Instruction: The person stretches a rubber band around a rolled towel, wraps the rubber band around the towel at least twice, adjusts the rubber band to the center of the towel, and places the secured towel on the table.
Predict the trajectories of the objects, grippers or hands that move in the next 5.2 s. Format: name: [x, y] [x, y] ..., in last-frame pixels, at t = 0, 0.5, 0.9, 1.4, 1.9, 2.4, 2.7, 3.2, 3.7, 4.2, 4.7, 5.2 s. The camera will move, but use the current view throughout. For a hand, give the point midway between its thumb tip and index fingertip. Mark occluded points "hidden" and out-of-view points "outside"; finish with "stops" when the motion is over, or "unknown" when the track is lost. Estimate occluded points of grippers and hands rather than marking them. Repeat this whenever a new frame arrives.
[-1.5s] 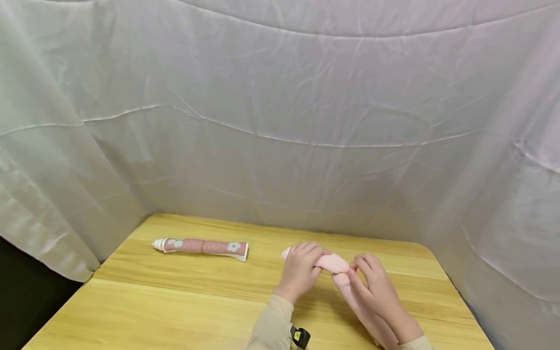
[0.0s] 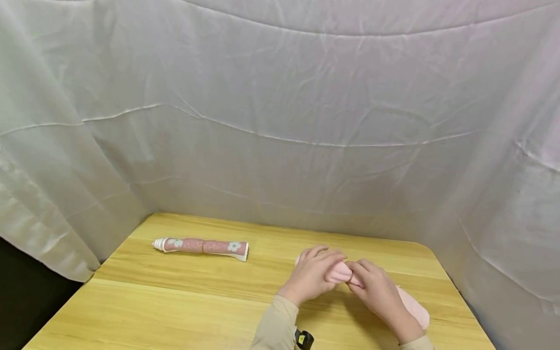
rolled light pink towel: [352, 275] [343, 272] [345, 278] [349, 277] [349, 276] [350, 276] [348, 276] [345, 278] [346, 279] [335, 267] [344, 272] [347, 276]
thin tan rubber band: [352, 275] [343, 272] [346, 280] [351, 276] [351, 276] [351, 276] [348, 276] [345, 279] [349, 282] [333, 263] [347, 272] [345, 274]
left hand: [343, 269] [334, 263] [338, 266] [337, 266] [337, 266] [341, 273] [340, 273] [336, 271] [334, 266] [320, 256] [333, 264] [342, 273]
right hand: [349, 273] [343, 273] [346, 283] [346, 273] [345, 276] [349, 277] [348, 276] [344, 278] [351, 286] [351, 278] stops

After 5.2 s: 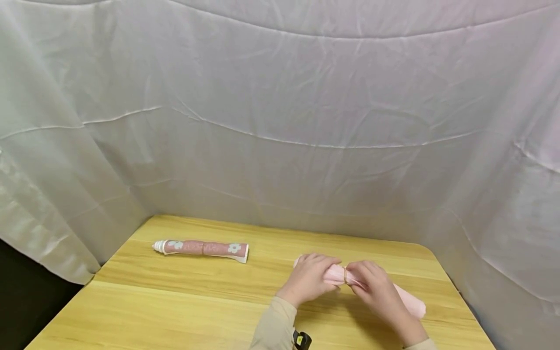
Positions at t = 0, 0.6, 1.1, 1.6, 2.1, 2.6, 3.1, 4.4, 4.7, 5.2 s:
rolled light pink towel: [347, 277] [348, 284] [350, 283] [337, 272] [338, 277] [344, 276] [347, 276] [339, 275] [342, 276] [346, 277]
thin tan rubber band: [345, 275] [348, 284] [350, 285] [338, 272] [342, 278] [346, 276] [350, 276] [342, 276] [346, 278] [351, 279]
right hand: [349, 275] [348, 284] [353, 287] [340, 279] [346, 287] [344, 272] [344, 279] [342, 275] [344, 279] [350, 280]

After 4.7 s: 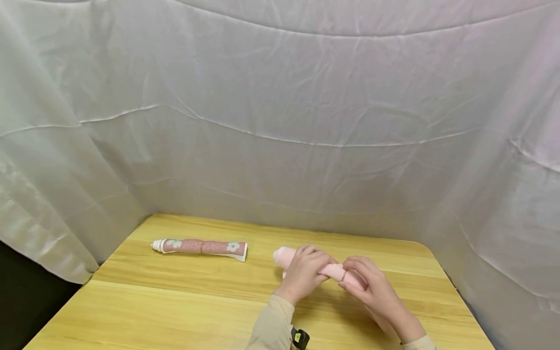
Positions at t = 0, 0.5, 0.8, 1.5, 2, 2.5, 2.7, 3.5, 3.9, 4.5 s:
thin tan rubber band: [344, 276] [349, 277] [351, 275] [347, 271] [349, 273] [344, 275] [342, 272] [340, 278] [336, 268] [342, 274]
left hand: [337, 269] [338, 269] [338, 268] [334, 266] [340, 272] [337, 273] [334, 270] [334, 267] [328, 262] [334, 267]

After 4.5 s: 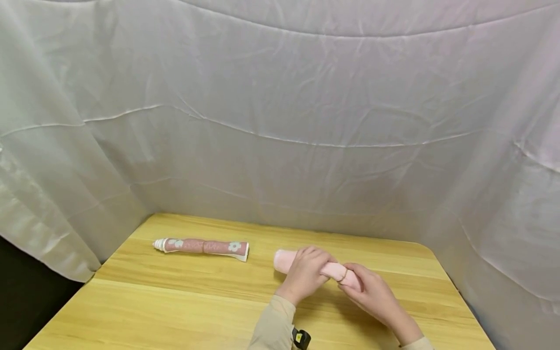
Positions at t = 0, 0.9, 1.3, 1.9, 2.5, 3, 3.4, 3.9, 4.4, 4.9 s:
rolled light pink towel: [340, 273] [345, 277] [341, 274] [340, 275] [341, 273] [333, 263] stops
thin tan rubber band: [344, 275] [347, 277] [344, 274] [343, 276] [344, 274] [335, 262] [335, 263] [336, 265] [331, 267] [335, 264]
left hand: [336, 267] [343, 278] [338, 275] [335, 273] [335, 270] [327, 259] [328, 259] [329, 261] [322, 261] [311, 254]
right hand: [342, 277] [348, 276] [345, 275] [343, 276] [347, 275] [358, 262] [352, 273] [359, 282] [367, 277] [371, 273]

